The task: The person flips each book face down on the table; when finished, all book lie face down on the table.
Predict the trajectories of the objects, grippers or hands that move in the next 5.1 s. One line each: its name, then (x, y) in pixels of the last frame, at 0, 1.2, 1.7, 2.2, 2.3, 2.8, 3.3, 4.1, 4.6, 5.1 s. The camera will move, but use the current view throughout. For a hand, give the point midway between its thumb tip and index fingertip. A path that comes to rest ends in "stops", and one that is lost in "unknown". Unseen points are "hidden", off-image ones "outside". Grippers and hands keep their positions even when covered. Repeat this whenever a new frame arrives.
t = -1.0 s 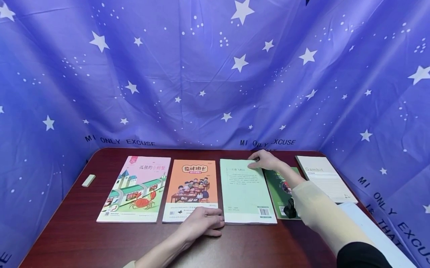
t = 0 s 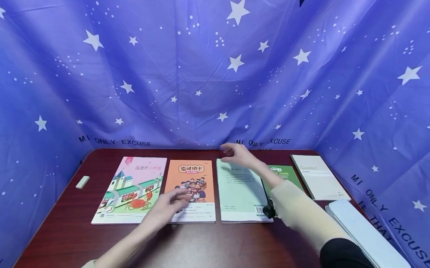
orange book: (189, 190) (189, 190) (189, 190) (190, 191) (190, 191) (189, 192) (185, 185) (204, 173) (208, 173) (209, 173)
left hand: (192, 197) (169, 202) (167, 203) (165, 200) (166, 201) (160, 200) (151, 184) (168, 165) stops
right hand: (224, 154) (202, 170) (204, 174) (204, 176) (204, 176) (201, 172) (210, 159) (245, 159) (252, 165) (253, 167)

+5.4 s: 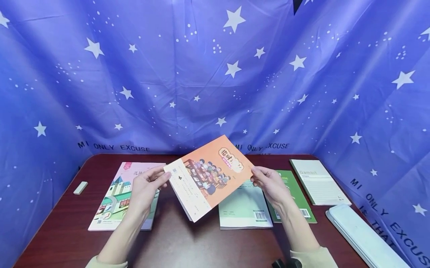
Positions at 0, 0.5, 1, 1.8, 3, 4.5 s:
orange book: (210, 176) (210, 173) (211, 170) (214, 164) (216, 177) (214, 176)

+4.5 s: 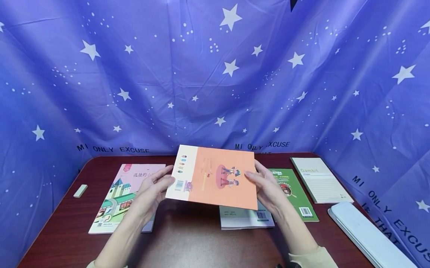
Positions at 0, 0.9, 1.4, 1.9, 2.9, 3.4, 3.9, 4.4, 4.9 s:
orange book: (213, 176) (208, 182) (208, 188) (199, 194) (187, 192) (188, 194) stops
left hand: (176, 173) (177, 176) (175, 179) (163, 182) (164, 214) (168, 221) (167, 218) (166, 218) (163, 216)
right hand: (248, 165) (242, 177) (238, 176) (227, 181) (206, 164) (204, 166) (204, 169) (204, 169) (200, 166)

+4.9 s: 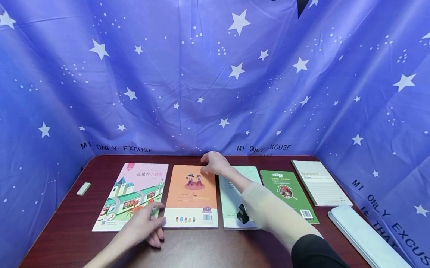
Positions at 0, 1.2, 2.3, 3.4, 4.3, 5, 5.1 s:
pink book: (133, 196) (133, 196) (134, 196) (135, 194) (136, 191) (176, 179) (183, 177)
left hand: (168, 215) (106, 212) (109, 222) unknown
right hand: (203, 166) (157, 169) (157, 172) (157, 174) (171, 163) (215, 164) (222, 165)

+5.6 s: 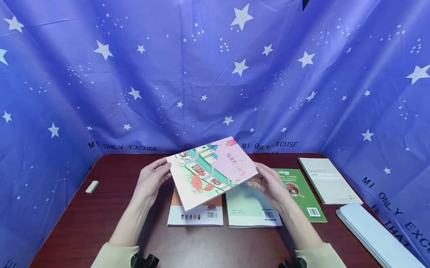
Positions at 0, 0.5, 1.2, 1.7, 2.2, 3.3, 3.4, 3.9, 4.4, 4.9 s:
pink book: (211, 170) (215, 170) (218, 169) (219, 166) (220, 161) (221, 166) (221, 167) (222, 171) stops
left hand: (170, 161) (176, 162) (177, 163) (177, 161) (177, 160) (179, 159) (179, 159) (181, 161) stops
right hand: (255, 165) (262, 167) (266, 167) (266, 166) (266, 165) (266, 164) (266, 165) (265, 165) (267, 162) (268, 163)

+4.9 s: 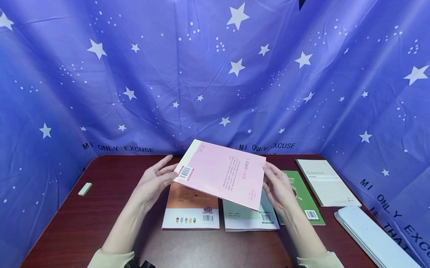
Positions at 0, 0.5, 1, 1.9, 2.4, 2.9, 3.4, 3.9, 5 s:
pink book: (220, 173) (217, 174) (213, 176) (181, 175) (161, 186) (143, 186) (135, 190) (136, 193) (137, 196)
left hand: (175, 165) (180, 167) (180, 167) (146, 177) (129, 189) (113, 202) (108, 207) (111, 213) (108, 208)
right hand: (265, 164) (254, 173) (251, 174) (215, 159) (195, 161) (177, 157) (166, 161) (163, 167) (171, 166)

